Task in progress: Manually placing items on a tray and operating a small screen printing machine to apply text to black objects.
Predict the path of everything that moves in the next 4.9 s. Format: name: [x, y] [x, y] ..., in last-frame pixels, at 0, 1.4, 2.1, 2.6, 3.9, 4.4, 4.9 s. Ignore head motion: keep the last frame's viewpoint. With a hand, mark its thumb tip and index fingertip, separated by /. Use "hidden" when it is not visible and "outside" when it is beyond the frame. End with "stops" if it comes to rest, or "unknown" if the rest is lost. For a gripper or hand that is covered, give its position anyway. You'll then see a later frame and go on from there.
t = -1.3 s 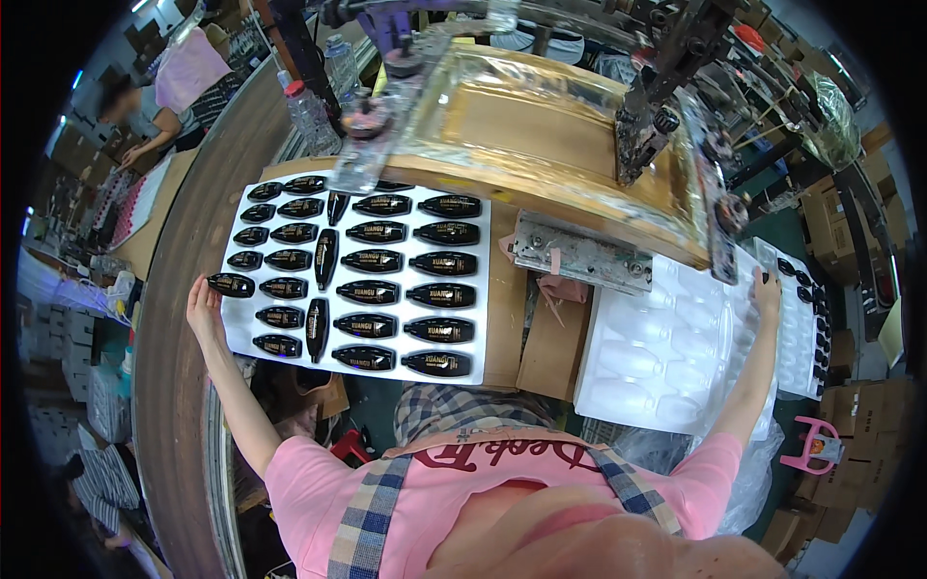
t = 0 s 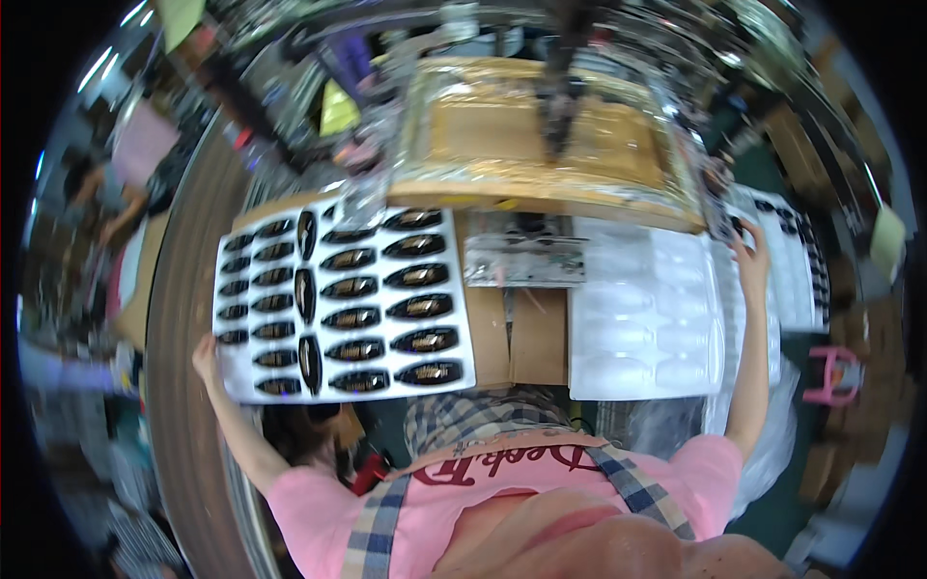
glossy black bottle: hidden hidden [310, 249] [234, 336] [242, 356] stops
glossy black bottle: [739, 227] [644, 227] [540, 211] [538, 212] [538, 212] [538, 212] [490, 246]
left hand: [210, 340]/[209, 336] [463, 132]/[463, 115] [278, 223]/[286, 214] [200, 333]/[204, 324] [354, 222]/[353, 200] [477, 137]/[473, 114] [470, 189]/[475, 166]
right hand: [732, 233]/[739, 222] [633, 242]/[644, 218] [526, 236]/[534, 190] [630, 247]/[647, 202] [646, 287]/[640, 272] [646, 334]/[642, 316] [577, 347]/[567, 338]

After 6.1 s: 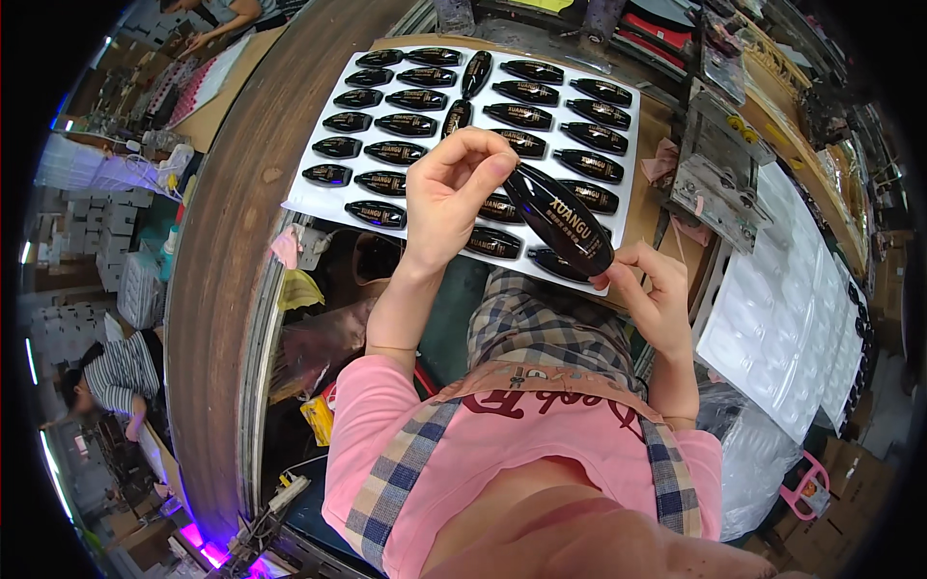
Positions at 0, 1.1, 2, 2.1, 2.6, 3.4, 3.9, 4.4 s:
white molded tray of printed bottles: [463, 152] [463, 152] [463, 152] [463, 152] [463, 152] [441, 153] [328, 177] [257, 228]
glossy black bottle: [338, 146] [338, 146] [338, 146] [338, 146] [338, 146] [308, 153] [238, 222] [210, 303]
glossy black bottle: [327, 175] [327, 175] [327, 175] [327, 175] [327, 175] [301, 179] [235, 242] [216, 321]
glossy black bottle: [558, 220] [556, 229] [451, 167] [348, 162] [322, 202] [293, 205] [231, 266] [220, 338]
left hand: [509, 161]/[511, 153] [494, 173]/[504, 171] [390, 144]/[392, 136] [299, 149]/[297, 141] [294, 190]/[293, 194] [265, 205]/[281, 198] [217, 275]/[224, 266] [215, 361]/[218, 351]
right hand: [610, 266]/[607, 269] [611, 269]/[610, 274] [617, 256]/[614, 253] [642, 257]/[640, 247] [644, 274]/[651, 255] [592, 259]/[592, 238] [471, 193]/[467, 177] [357, 179]/[349, 169]

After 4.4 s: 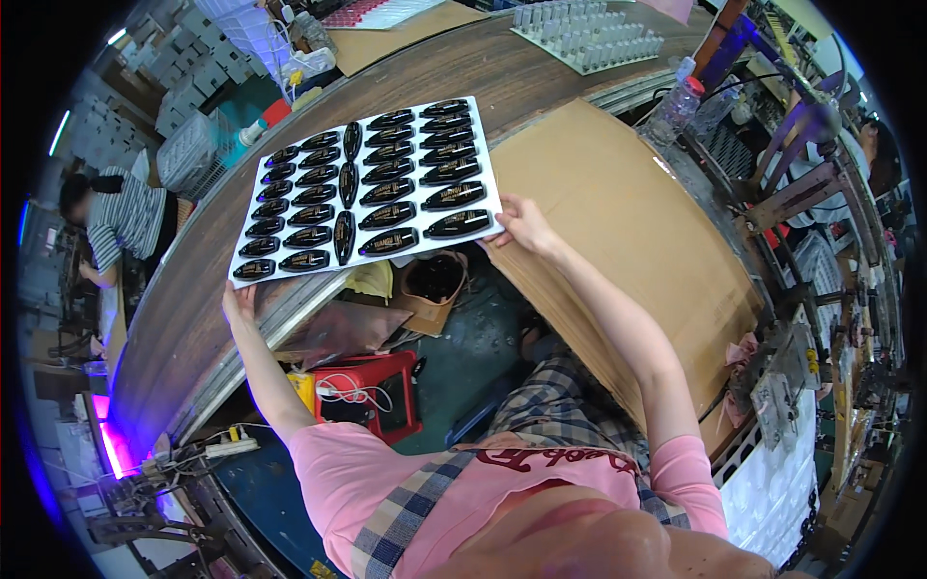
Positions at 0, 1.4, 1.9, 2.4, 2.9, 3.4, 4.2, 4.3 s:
white molded tray of printed bottles: [362, 188] [394, 118] [409, 157] stops
white molded plastic tray: [768, 492] [768, 492] [768, 492] [768, 492] [769, 510] [764, 531] [702, 578] [708, 575]
glossy black bottle: [265, 227] [314, 178] hidden hidden hidden hidden hidden hidden
glossy black bottle: [259, 248] [320, 193] hidden hidden hidden hidden hidden hidden
glossy black bottle: [255, 269] [328, 210] hidden hidden hidden hidden hidden hidden
left hand: [227, 280]/[235, 272] [309, 236]/[315, 233] [289, 244]/[297, 243] [680, 356]/[660, 371] [717, 488]/[733, 456] [708, 511]/[729, 494] [714, 520]/[760, 509] [719, 510]/[762, 502]
right hand: [497, 215]/[492, 198] [601, 274]/[585, 267] [631, 350]/[617, 339] [675, 467]/[666, 455] [703, 547]/[698, 528] [700, 573]/[706, 566] outside/[667, 568] outside/[672, 569]

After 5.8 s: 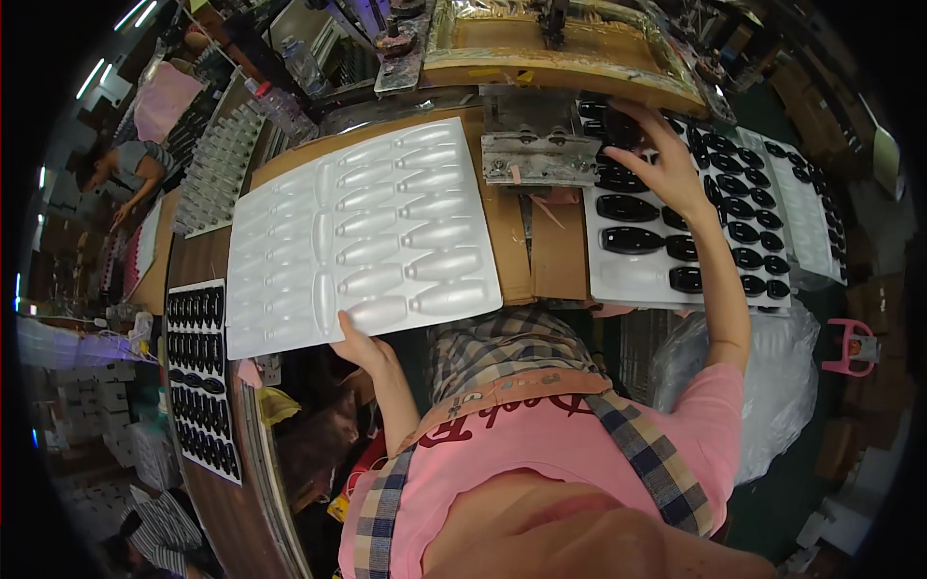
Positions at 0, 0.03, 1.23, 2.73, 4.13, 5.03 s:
white molded plastic tray: [355, 239] [357, 237] [381, 222] [364, 205] stops
glossy black bottle: [620, 127] [608, 121] hidden [428, 117] hidden [443, 124]
glossy black bottle: [632, 240] [632, 240] [624, 240] [563, 132] [543, 116] [449, 147]
glossy black bottle: [627, 208] [627, 208] [627, 208] [627, 208] [619, 121] hidden
left hand: [341, 316]/[328, 310] [346, 310]/[333, 304] [447, 227]/[431, 188] [405, 113]/[405, 111] [496, 62]/[494, 56] [420, 138]/[412, 141]
right hand: [615, 161]/[619, 117] [607, 145]/[610, 102] [631, 259]/[635, 230] [551, 142]/[561, 119] [604, 126]/[612, 99] [621, 181]/[624, 155]

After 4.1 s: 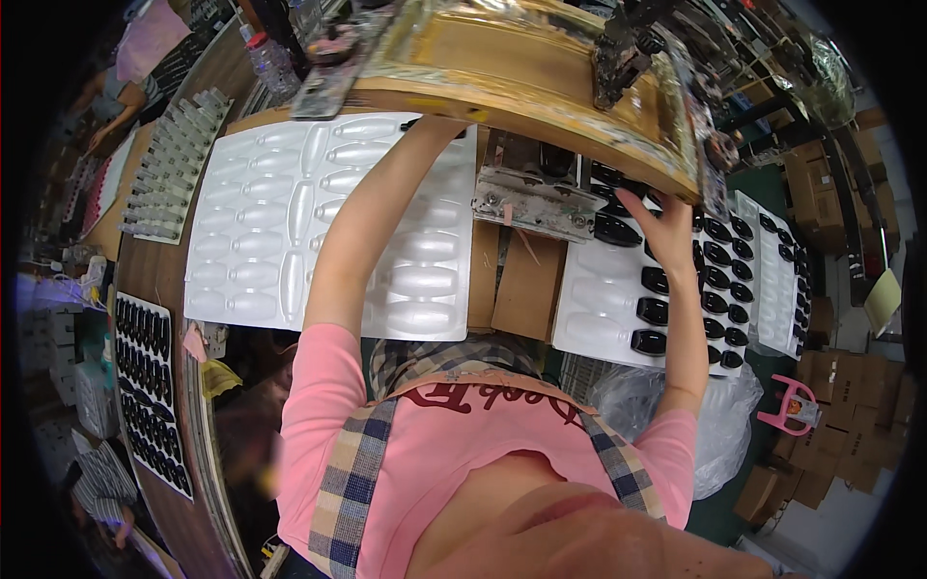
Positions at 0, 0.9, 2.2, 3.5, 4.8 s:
glossy black bottle: [555, 159] [434, 151] [431, 141] stops
glossy black bottle: [637, 188] hidden [431, 172] [425, 164] [425, 164]
glossy black bottle: [616, 230] [616, 230] hidden [423, 193] hidden
glossy black bottle: [611, 203] hidden [628, 196] hidden [412, 182]
left hand: [519, 77]/[518, 67] [404, 134]/[394, 134] [402, 159]/[392, 171] [392, 178]/[392, 179] [367, 164]/[367, 161]
right hand: [621, 195]/[638, 162] [614, 241]/[626, 212] [607, 213]/[615, 182] [612, 168]/[620, 163] [633, 148]/[633, 138]

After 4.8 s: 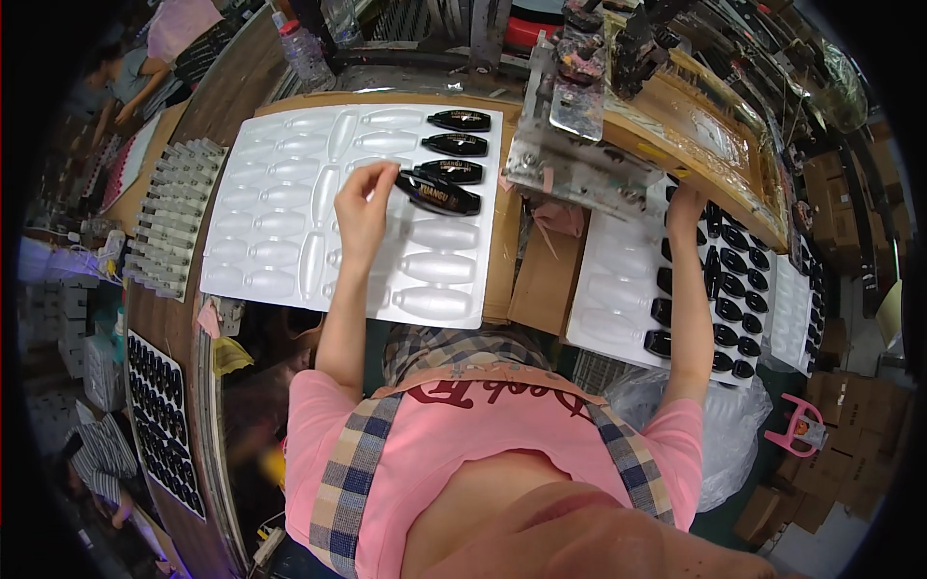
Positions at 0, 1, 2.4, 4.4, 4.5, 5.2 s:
glossy black bottle: [439, 193] [437, 227] stops
glossy black bottle: [675, 193] [627, 157] [568, 137] [426, 284] stops
glossy black bottle: [659, 343] [659, 343] [646, 165] hidden hidden [566, 144]
glossy black bottle: [662, 311] [662, 311] [662, 311] [674, 315] [673, 317] [670, 203]
left hand: [391, 171]/[391, 168] [534, 68]/[532, 62] [523, 67]/[525, 61] [392, 262]/[388, 281] [395, 266]/[386, 286] [528, 101]/[532, 96]
right hand: [671, 166]/[671, 155] [616, 165]/[628, 137] [638, 169]/[648, 148] [657, 314]/[674, 284] [665, 314]/[676, 282] [651, 200]/[666, 172]

